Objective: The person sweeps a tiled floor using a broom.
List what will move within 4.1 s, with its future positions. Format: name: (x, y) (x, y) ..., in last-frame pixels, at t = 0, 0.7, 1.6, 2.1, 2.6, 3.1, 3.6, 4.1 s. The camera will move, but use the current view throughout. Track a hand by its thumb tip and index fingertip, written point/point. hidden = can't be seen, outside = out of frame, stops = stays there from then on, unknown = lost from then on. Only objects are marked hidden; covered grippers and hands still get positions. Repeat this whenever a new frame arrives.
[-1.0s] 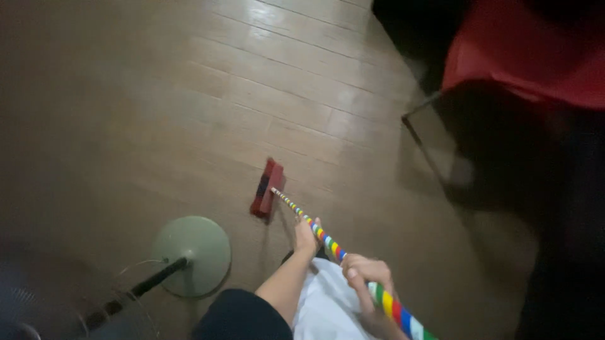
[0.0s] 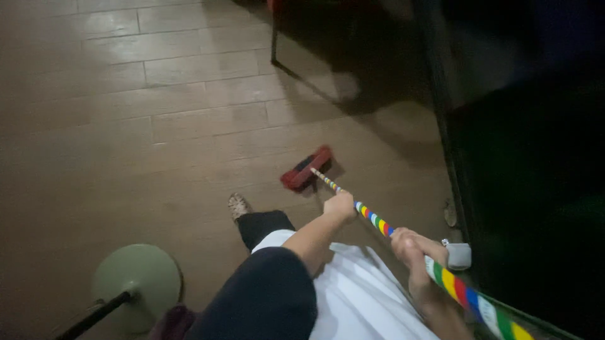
red broom with multicolored striped handle: (361, 209) (293, 199) (387, 205) (473, 253) (528, 277) (585, 267) (487, 238) (416, 215)
left hand: (353, 212)/(346, 203) (290, 189)/(279, 197) (369, 207)/(366, 203) (444, 248)/(439, 242) (456, 260)/(451, 246) (417, 244)/(419, 223) (397, 227)/(391, 220) (316, 225)/(314, 220)
right hand: (410, 240)/(405, 260) (334, 211)/(339, 226) (446, 227)/(438, 247) (548, 284)/(536, 296) outside outside (509, 227)/(500, 236) (445, 189)/(445, 208)

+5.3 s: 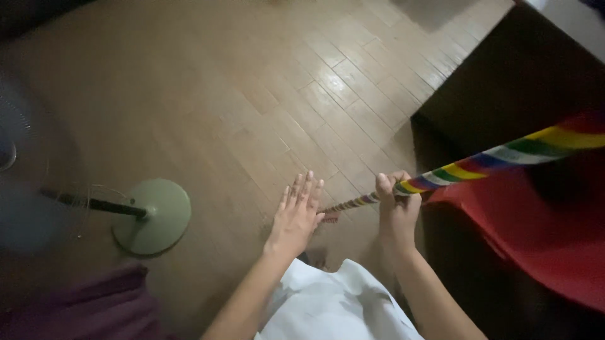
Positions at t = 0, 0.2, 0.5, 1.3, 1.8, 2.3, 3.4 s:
red broom with multicolored striped handle: (371, 198) (359, 160) (342, 110) (275, 14) outside outside outside
left hand: (324, 215)/(320, 180) (323, 188)/(313, 151) (309, 138)/(298, 101) (252, 64)/(245, 32) (227, 23)/outside outside outside
right hand: (381, 179)/(386, 191) (371, 136)/(377, 145) (350, 86)/(357, 93) outside/(297, 2) outside outside outside

